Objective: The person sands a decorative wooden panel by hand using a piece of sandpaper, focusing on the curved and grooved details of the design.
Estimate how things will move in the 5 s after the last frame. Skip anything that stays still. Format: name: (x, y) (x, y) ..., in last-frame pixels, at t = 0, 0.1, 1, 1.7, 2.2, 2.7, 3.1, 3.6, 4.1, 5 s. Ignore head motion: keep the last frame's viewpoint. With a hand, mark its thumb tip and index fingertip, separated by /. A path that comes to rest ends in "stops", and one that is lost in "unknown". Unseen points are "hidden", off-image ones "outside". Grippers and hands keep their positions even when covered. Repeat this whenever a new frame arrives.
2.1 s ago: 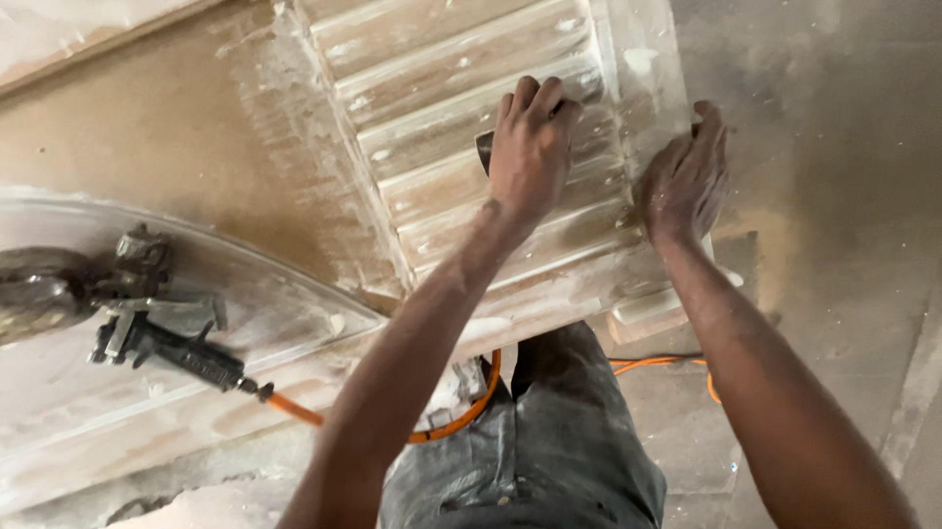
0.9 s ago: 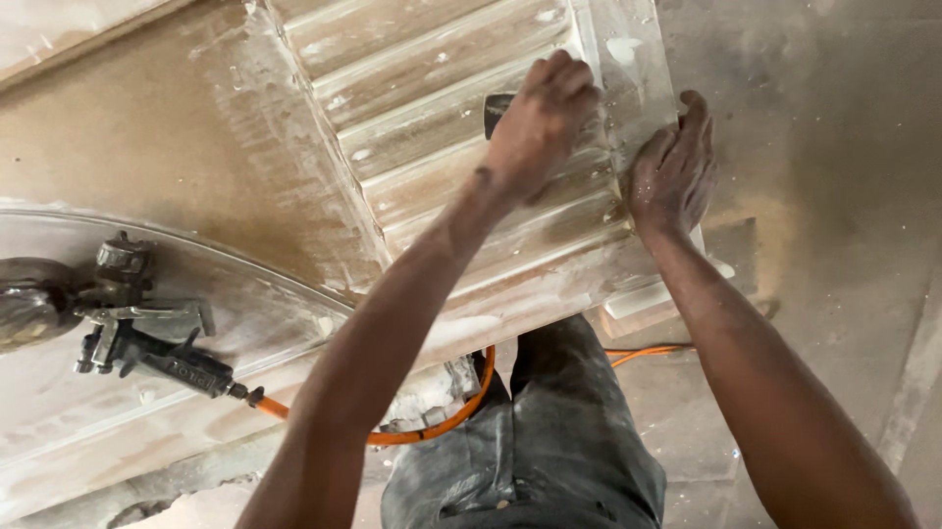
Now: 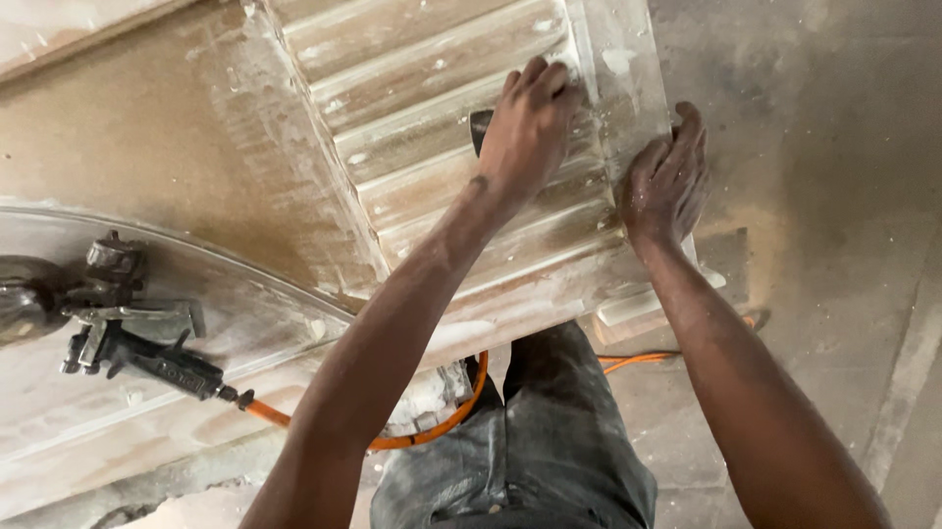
dark folded sandpaper: (483, 129) (487, 120) (473, 123) (497, 115) (446, 93) (463, 82) (475, 95) (478, 87) (481, 88) (486, 61)
left hand: (569, 103)/(578, 100) (582, 98)/(581, 98) (566, 81)/(570, 87) (587, 135)/(592, 119) (534, 56)/(535, 60) (543, 46)/(572, 36) (564, 24)/(573, 23) (562, 48)/(574, 33) (570, 40)/(575, 33) (577, 78)/(587, 67)
right hand: (666, 136)/(684, 104) (664, 141)/(679, 110) (664, 136)/(687, 102) (662, 142)/(680, 112) (639, 60)/(664, 35) outside outside outside outside outside

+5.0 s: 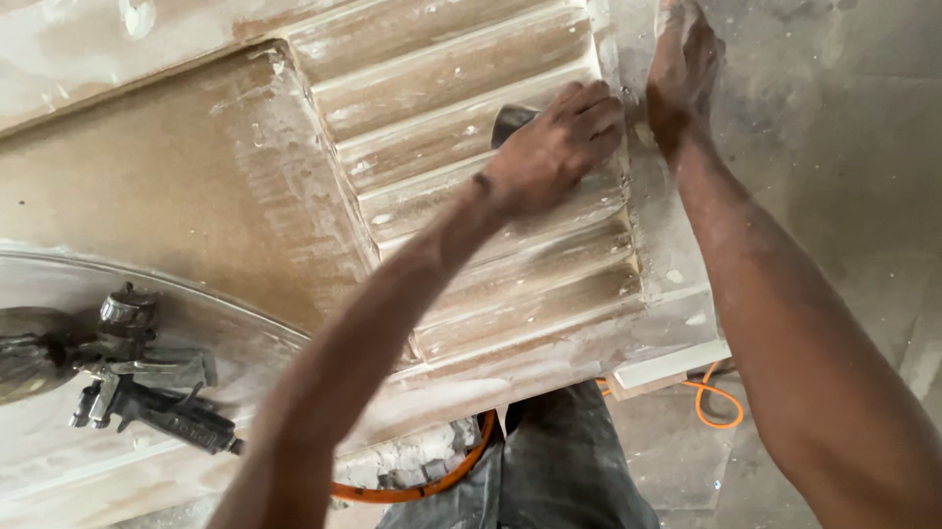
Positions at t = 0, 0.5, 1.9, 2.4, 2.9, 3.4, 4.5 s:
dark folded sandpaper: (511, 125) (478, 98) (429, 95) (474, 60) (480, 47) (486, 50) (476, 52)
left hand: (601, 148)/(612, 138) (587, 63)/(589, 53) (533, 55)/(524, 25) (557, 45)/(554, 25) (555, 62)/(550, 63) (580, 60)/(577, 52) (561, 52)/(566, 46)
right hand: (680, 15)/outside (674, 12)/(653, 29) (656, 13)/(644, 37) (641, 33)/(645, 47) (643, 26)/(658, 29) (644, 14)/(656, 23) (642, 24)/(649, 38)

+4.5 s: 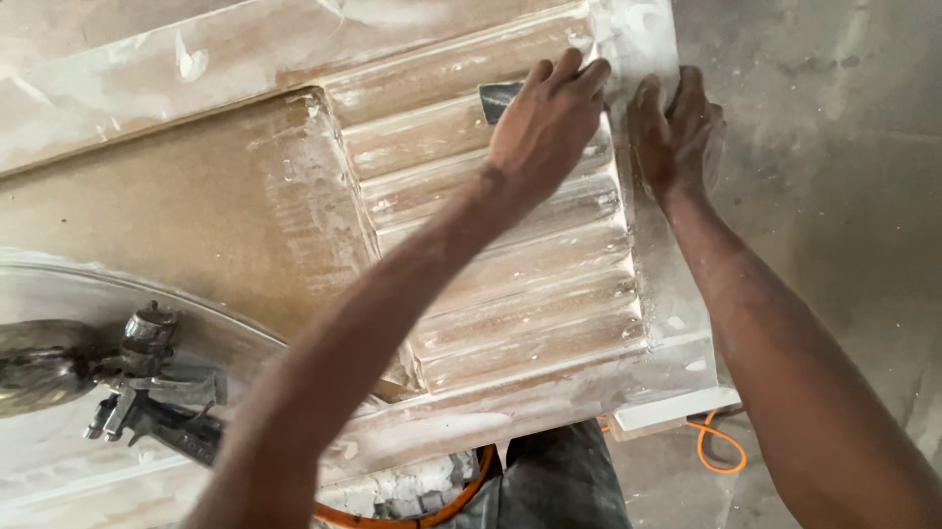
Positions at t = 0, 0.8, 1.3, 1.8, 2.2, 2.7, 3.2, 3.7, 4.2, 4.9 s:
dark folded sandpaper: (497, 101) (590, 52) (586, 49) (587, 51) (585, 51) (584, 44) (460, 122) (504, 70) (538, 97) (491, 76)
left hand: (577, 105)/(582, 100) (577, 61)/(595, 14) (602, 54)/(592, 20) (592, 59)/(587, 33) (587, 60)/(587, 31) (561, 44)/(582, 3) (544, 86)/(559, 73) (598, 72)/(600, 72) (598, 114)/(610, 122) (605, 97)/(609, 103)

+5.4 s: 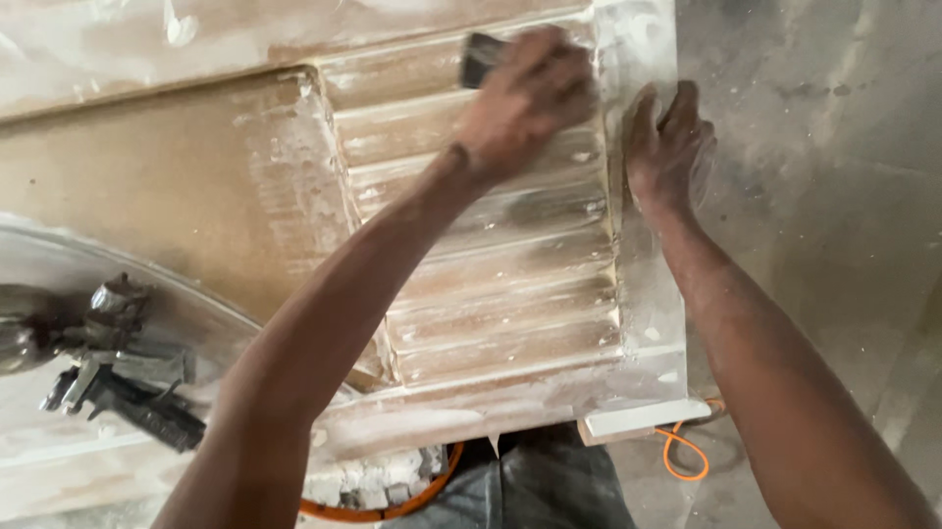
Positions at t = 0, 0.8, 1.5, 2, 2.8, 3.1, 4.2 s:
dark folded sandpaper: (481, 60) (498, 84) (487, 82) (495, 72) (503, 87) (484, 64) (523, 106)
left hand: (595, 98)/(617, 91) (585, 101)/(586, 86) (583, 109)/(600, 104) (590, 93)/(586, 84) (595, 87)/(593, 87) (583, 103)/(587, 96) (634, 73)/(645, 71)
right hand: (650, 87)/(660, 95) (648, 86)/(658, 101) (652, 86)/(663, 104) (651, 83)/(663, 102) (646, 92)/(659, 115) (646, 90)/(671, 97) (646, 81)/(668, 98)

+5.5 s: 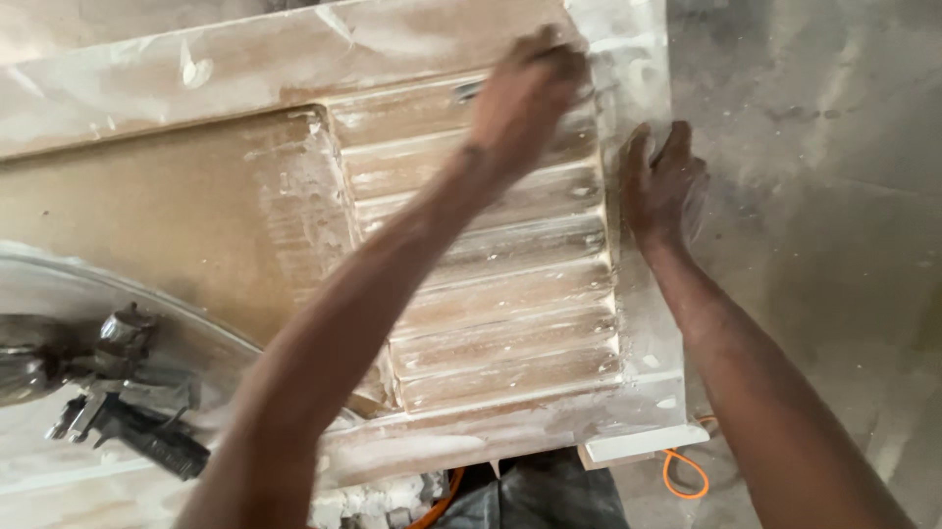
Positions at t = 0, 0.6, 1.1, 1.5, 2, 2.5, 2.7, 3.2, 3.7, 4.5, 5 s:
dark folded sandpaper: (469, 93) (454, 79) (490, 90) (491, 85) (475, 92) (466, 88) (494, 86) (474, 87) (449, 85) (531, 79) (465, 143)
left hand: (566, 70)/(564, 63) (565, 90)/(573, 79) (589, 101)/(591, 74) (584, 67)/(584, 66) (576, 83)/(575, 80) (554, 101)/(554, 95) (589, 120)/(591, 92) (569, 78)/(570, 79) (551, 78)/(553, 80) (499, 102)/(513, 90) (536, 135)/(574, 84)

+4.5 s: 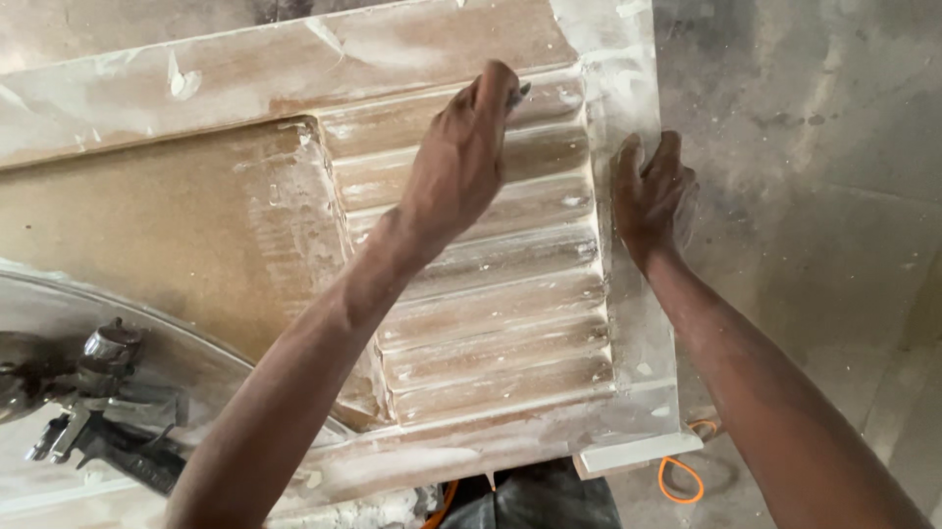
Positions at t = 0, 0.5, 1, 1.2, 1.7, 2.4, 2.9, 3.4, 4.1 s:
dark folded sandpaper: (520, 93) (454, 156) (484, 144) (479, 145) (482, 145) (481, 136) (484, 146) (481, 133) (488, 120)
left hand: (488, 115)/(501, 103) (525, 147)/(562, 98) (570, 133)/(580, 113) (571, 111)/(582, 98) (567, 128)/(571, 119) (570, 122)/(572, 117) (558, 91)/(566, 77) (565, 119)/(571, 112) (576, 137)/(575, 135)

